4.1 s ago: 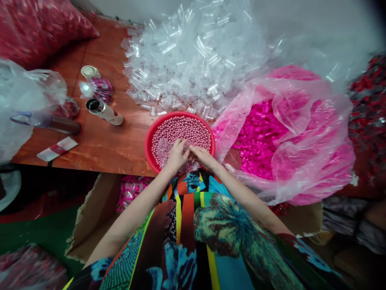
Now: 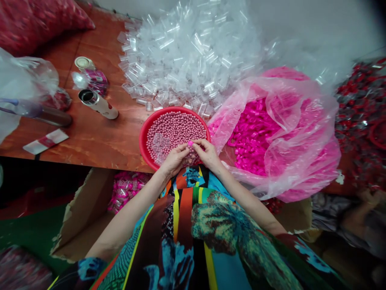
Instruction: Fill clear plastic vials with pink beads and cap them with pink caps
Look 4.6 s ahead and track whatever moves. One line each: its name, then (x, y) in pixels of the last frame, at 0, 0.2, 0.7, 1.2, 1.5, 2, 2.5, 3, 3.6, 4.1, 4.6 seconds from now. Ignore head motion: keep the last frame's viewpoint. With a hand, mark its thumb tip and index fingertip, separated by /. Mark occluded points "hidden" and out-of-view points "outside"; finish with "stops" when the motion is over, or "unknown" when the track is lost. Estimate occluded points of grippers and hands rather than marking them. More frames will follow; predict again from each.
clear plastic vial: (189, 151) (190, 151) (189, 151) (191, 153) (190, 150) (187, 152) (182, 153) (174, 157) hidden hidden hidden
pink cap: (191, 144) (191, 144) (190, 144) (193, 148) (192, 144) (189, 147) (183, 148) (175, 152) hidden hidden hidden
clear plastic vial: hidden hidden hidden hidden hidden hidden hidden hidden (171, 140) (180, 145) (182, 142)
left hand: (193, 149)/(194, 145) (193, 149)/(194, 145) (193, 147)/(193, 144) (195, 148)/(194, 148) (197, 145)/(195, 149) (195, 146)/(192, 152) (188, 148)/(186, 151) (181, 152)/(179, 155) (127, 169)/(126, 164) (185, 147)/(181, 139) (180, 138)/(183, 138)
right hand: (192, 144)/(190, 143) (193, 144)/(190, 144) (192, 146)/(187, 143) (197, 145)/(198, 141) (187, 157)/(188, 143) (185, 159)/(185, 147) (179, 163)/(181, 143) (173, 165)/(173, 155) (168, 142)/(167, 141) (180, 140)/(180, 144) (185, 144)/(187, 144)

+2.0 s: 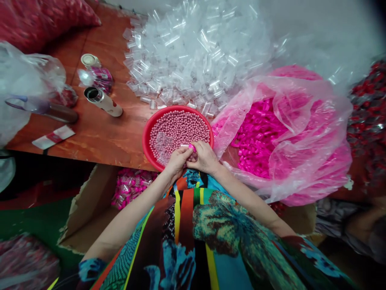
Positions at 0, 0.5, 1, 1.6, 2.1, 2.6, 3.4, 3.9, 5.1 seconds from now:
clear plastic vial: (189, 152) (184, 153) (176, 156) hidden hidden hidden hidden hidden hidden
pink cap: (192, 147) (186, 147) (177, 151) hidden hidden hidden hidden hidden hidden
clear plastic vial: hidden hidden hidden (173, 139) (182, 145) (184, 141) (187, 136) (191, 147) (187, 153)
left hand: (197, 146)/(194, 153) (190, 149)/(188, 151) (183, 152)/(181, 155) (130, 166)/(129, 162) (188, 146)/(184, 138) (182, 137)/(186, 138) (192, 140)/(193, 135) (191, 142)/(193, 148) (191, 146)/(192, 150)
right hand: (187, 159)/(188, 147) (181, 163)/(183, 143) (175, 165)/(175, 154) (170, 141)/(170, 140) (183, 140)/(182, 144) (187, 144)/(189, 144) (209, 142)/(207, 142) (195, 142)/(191, 141) unknown

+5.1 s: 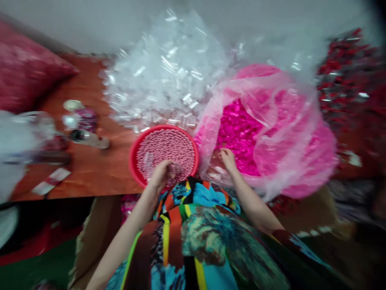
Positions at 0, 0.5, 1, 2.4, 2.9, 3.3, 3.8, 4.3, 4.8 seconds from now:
clear plastic vial: (173, 170) (172, 178) (181, 178) (173, 166) (177, 171) (175, 174) (175, 170) (180, 172) (177, 168)
pink cap: hidden hidden hidden (178, 156) (179, 163) (175, 163) (177, 162) (186, 164) (179, 161)
pink cap: hidden hidden hidden (170, 151) (173, 156) (182, 153) (171, 156) stops
left hand: (176, 162)/(178, 166) (175, 169)/(176, 172) (184, 171)/(185, 170) (179, 166)/(180, 159) (182, 169)/(182, 167) (178, 170)/(179, 168) (180, 168)/(180, 165) (190, 175)/(189, 176) (179, 164)/(180, 168)

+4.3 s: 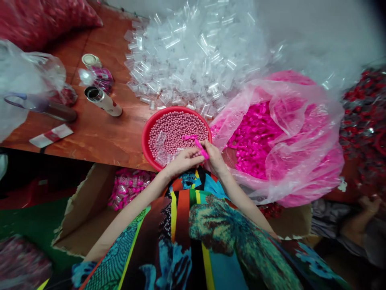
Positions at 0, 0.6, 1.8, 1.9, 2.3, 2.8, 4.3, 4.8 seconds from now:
clear plastic vial: (198, 155) (193, 151) hidden hidden hidden (139, 152) stops
pink cap: (202, 150) (195, 145) hidden hidden hidden (136, 147) stops
pink cap: (190, 138) (188, 137) (187, 140) (183, 143) (186, 147) (181, 149) (190, 145) (183, 144)
clear plastic vial: hidden hidden hidden hidden hidden (173, 134) hidden (182, 135)
left hand: (209, 159)/(204, 161) (196, 147)/(196, 151) unknown
right hand: (205, 138)/(194, 144) (184, 162)/(189, 140) (187, 144)/(184, 138) (186, 143)/(185, 140) (188, 147)/(186, 146) (182, 147)/(182, 139) (232, 149)/(229, 147) (189, 149)/(184, 147)

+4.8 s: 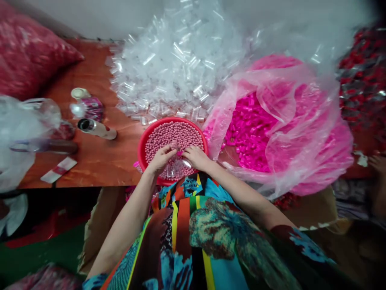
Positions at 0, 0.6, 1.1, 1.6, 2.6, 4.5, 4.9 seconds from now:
pink cap: (180, 153) (178, 148) (178, 156) (175, 153) (176, 156) (127, 146) (127, 146)
clear plastic vial: (174, 146) (174, 156) (175, 160) (176, 160) (179, 160) (129, 152) (129, 152)
left hand: (178, 150)/(179, 147) (168, 153)/(175, 157) (169, 155)/(172, 161) (168, 156)/(173, 161) (175, 159)/(178, 161) unknown
right hand: (185, 157)/(181, 156) (179, 148)/(174, 147) (176, 158)/(172, 157) (175, 155)/(172, 155) (176, 160)/(170, 158) (164, 157)/(160, 155) (167, 150)/(168, 149)

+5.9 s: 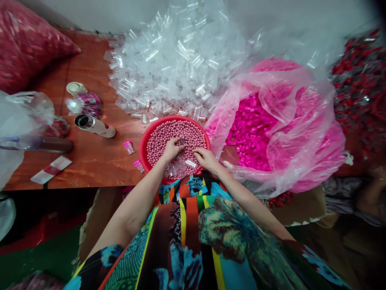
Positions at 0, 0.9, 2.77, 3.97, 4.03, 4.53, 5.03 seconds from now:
clear plastic vial: (182, 142) (183, 155) (184, 154) (184, 160) (185, 161) (184, 163) (185, 164)
pink cap: hidden hidden (229, 144) (188, 151) (186, 153) (183, 155) (186, 158)
left hand: (185, 146)/(184, 142) (182, 151)/(183, 152) (181, 153)/(184, 149) (182, 156)/(187, 157) (183, 157)/(187, 157) (185, 158)/(186, 159) (187, 161)/(187, 159)
right hand: (193, 154)/(190, 154) (186, 152)/(181, 153) (229, 139)/(226, 143) (190, 151)/(186, 152) (189, 152)/(185, 152) (186, 157)/(181, 157) (188, 157)/(188, 150)

